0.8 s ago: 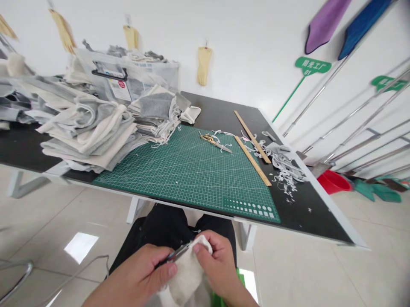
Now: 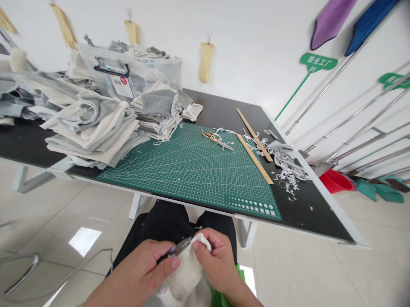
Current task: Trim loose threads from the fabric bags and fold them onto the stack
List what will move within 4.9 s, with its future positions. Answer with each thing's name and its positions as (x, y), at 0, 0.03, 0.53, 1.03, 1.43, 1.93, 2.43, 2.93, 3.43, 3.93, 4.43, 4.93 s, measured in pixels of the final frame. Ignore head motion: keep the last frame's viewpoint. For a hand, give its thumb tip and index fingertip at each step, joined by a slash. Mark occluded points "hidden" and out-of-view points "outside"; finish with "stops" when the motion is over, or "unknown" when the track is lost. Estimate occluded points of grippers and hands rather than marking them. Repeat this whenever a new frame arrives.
blue thread snips: (180, 247) (180, 247) (179, 248) (178, 248) (177, 247) (176, 249) (176, 250) (175, 248) (160, 237) (173, 249) stops
cream fabric bag: (186, 272) (186, 272) (185, 273) (183, 274) (182, 274) (182, 273) (181, 275) (180, 276) (178, 275) (182, 273) stops
left hand: (183, 260)/(175, 276) (183, 260)/(175, 276) (183, 260)/(176, 277) (181, 260)/(174, 277) (179, 259)/(172, 277) (178, 263)/(169, 281) (178, 262)/(169, 280) (175, 260)/(168, 279) (159, 232)/(172, 245) (175, 258)/(175, 269) (175, 263)/(167, 277) (173, 262)/(162, 279)

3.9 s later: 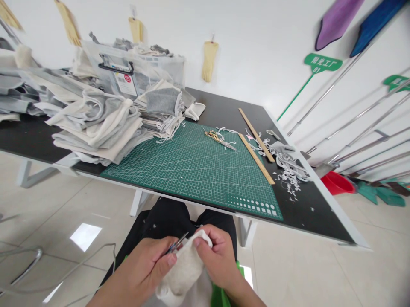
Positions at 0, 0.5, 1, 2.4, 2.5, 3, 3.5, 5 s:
blue thread snips: (176, 245) (178, 247) (178, 247) (178, 248) (178, 248) (178, 248) (178, 247) (171, 234)
left hand: (178, 254)/(178, 264) (178, 259)/(170, 272) (177, 258)/(166, 274) (178, 260)/(170, 274) (178, 260)/(170, 275) (177, 259)/(171, 273) (177, 258)/(169, 273) (167, 238)/(173, 257)

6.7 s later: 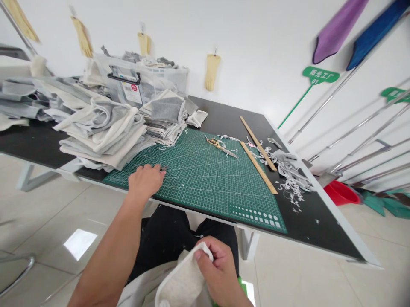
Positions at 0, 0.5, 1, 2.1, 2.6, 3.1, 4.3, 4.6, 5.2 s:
cream fabric bag: (184, 279) (186, 277) (201, 250) (204, 229) (193, 229) (194, 244) (203, 225) (215, 193) (214, 190)
left hand: (164, 172)/(158, 171) (167, 169)/(161, 164) (166, 266)/(186, 229) (198, 239)/(200, 220) unknown
right hand: (197, 250)/(195, 259) (200, 249)/(198, 258) (222, 232)/(216, 239) (218, 228)/(206, 233) (215, 245)/(208, 245) (223, 255)/(216, 258) (229, 207)/(224, 199) (232, 178)/(228, 171) (229, 176)/(226, 169)

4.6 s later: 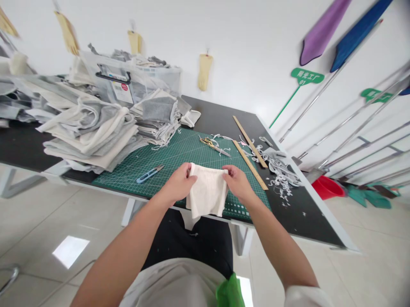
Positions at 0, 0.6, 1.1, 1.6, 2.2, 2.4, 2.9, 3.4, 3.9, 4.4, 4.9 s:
cream fabric bag: (208, 191) (208, 188) (207, 183) (206, 186) (206, 186) (205, 187) (205, 187) (203, 184) (203, 197) (203, 183) (205, 180)
left hand: (196, 175)/(197, 171) (198, 173)/(194, 169) (200, 188)/(203, 185) (191, 185)/(194, 185) (191, 183)/(191, 183) (191, 183)/(192, 182) (190, 183)/(191, 183) (190, 182)/(187, 170) (193, 175)/(195, 177) (197, 165)/(193, 164) (193, 165)/(191, 164)
right hand: (224, 176)/(221, 169) (222, 174)/(219, 167) (210, 194)/(207, 187) (221, 196)/(216, 193) (223, 190)/(221, 191) (219, 182)/(217, 172) (215, 173)/(218, 173) (212, 175)/(213, 176) (214, 182)/(214, 184) (216, 168)/(215, 167) (219, 172)/(217, 173)

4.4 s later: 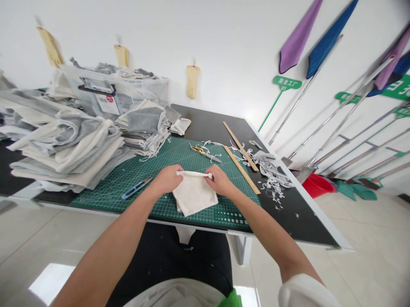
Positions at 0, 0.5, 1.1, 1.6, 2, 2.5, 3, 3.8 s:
cream fabric bag: (194, 193) (195, 189) (200, 201) (204, 205) (205, 204) (205, 204) (200, 202) (204, 165)
left hand: (186, 175)/(183, 174) (182, 175)/(180, 174) (190, 209)/(188, 208) (201, 220)/(198, 222) (208, 226)/(206, 223) (199, 227)/(206, 219) (193, 225)/(197, 213) (185, 224)/(182, 209)
right hand: (207, 176)/(205, 176) (210, 180)/(208, 181) (212, 198)/(212, 195) (205, 195)/(207, 195) (208, 201)/(207, 202) (205, 209)/(202, 203) (201, 222)/(192, 227) (202, 165)/(201, 162)

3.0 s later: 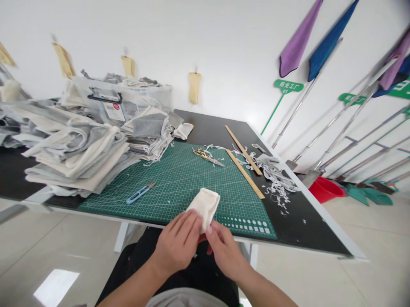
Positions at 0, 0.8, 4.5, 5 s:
cream fabric bag: (204, 207) (207, 169) (179, 126) (179, 126)
left hand: (196, 231)/(201, 218) (188, 229)/(186, 214) unknown
right hand: (205, 228)/(196, 233) (205, 170)/(204, 166) (178, 136)/(182, 127) (172, 163)/(168, 146)

